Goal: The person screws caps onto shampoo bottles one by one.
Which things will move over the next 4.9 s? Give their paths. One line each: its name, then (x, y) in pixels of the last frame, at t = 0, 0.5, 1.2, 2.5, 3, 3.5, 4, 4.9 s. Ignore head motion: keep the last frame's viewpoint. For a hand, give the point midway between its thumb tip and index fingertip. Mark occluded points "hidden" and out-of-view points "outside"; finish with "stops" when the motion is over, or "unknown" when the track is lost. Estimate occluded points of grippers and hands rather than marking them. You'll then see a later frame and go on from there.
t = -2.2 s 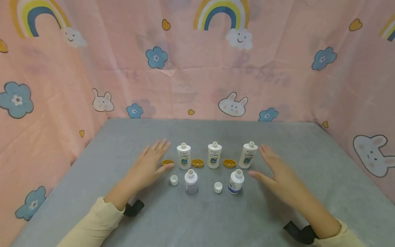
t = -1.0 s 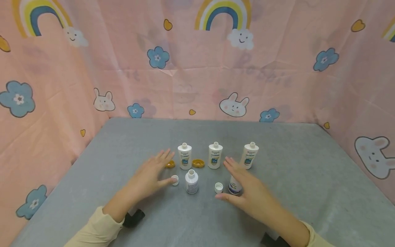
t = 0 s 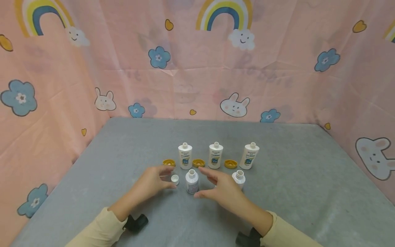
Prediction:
small white bottle with printed label: (193, 183) (192, 183) (196, 177) (211, 165) stops
small white screw cap: (175, 180) (175, 181) (177, 174) (192, 155) (193, 155) (193, 154) (194, 154) (198, 159)
left hand: (182, 178) (184, 179) (186, 174) (201, 154) (200, 156) (202, 154) (202, 155) (206, 158)
right hand: (201, 180) (195, 179) (199, 174) (214, 161) (212, 162) (212, 162) (210, 163) (209, 165)

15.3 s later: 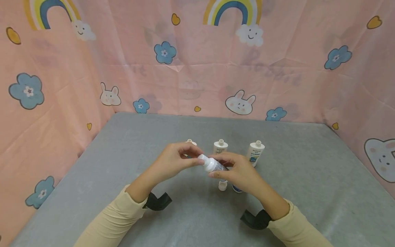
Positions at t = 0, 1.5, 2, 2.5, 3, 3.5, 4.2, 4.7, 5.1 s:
small white bottle with printed label: (217, 167) (217, 166) (216, 166) (217, 166) (216, 167) (216, 167) (217, 167) (213, 171) (205, 174)
right hand: (214, 165) (214, 165) (215, 165) (214, 165) (214, 165) (214, 166) (214, 166) (211, 168) (206, 168)

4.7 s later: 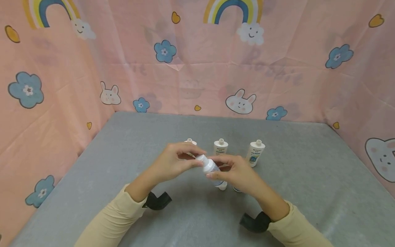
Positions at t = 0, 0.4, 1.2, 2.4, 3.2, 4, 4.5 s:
small white bottle with printed label: (213, 171) (205, 173) (199, 175) stops
small white bottle with blue label: (238, 190) (238, 190) (238, 190) (238, 190) (238, 190) (238, 190) (241, 181)
left hand: (210, 160) (208, 160) (208, 164) (209, 164) (229, 172) (235, 182) (234, 186)
right hand: (211, 167) (206, 168) (203, 171) (213, 163) (247, 155) (247, 169) (245, 176)

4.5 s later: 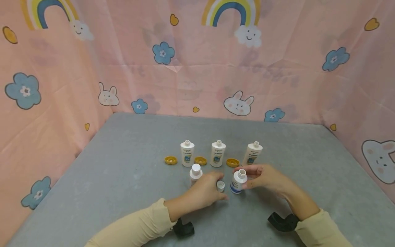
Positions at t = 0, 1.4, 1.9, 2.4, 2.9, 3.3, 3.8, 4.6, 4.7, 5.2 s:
small white bottle with blue label: (238, 182) (238, 171) (236, 164) (233, 164) (233, 165) (232, 166) (232, 168) stops
small white screw cap: (220, 186) (223, 168) (218, 154) (215, 153) (213, 151) (214, 151) (217, 153) (219, 155) stops
left hand: (232, 187) (230, 169) (225, 154) (224, 152) (222, 151) (222, 150) (224, 151) (227, 151) (226, 148) (225, 153)
right hand: (242, 177) (242, 166) (240, 158) (235, 158) (233, 159) (232, 160) stops

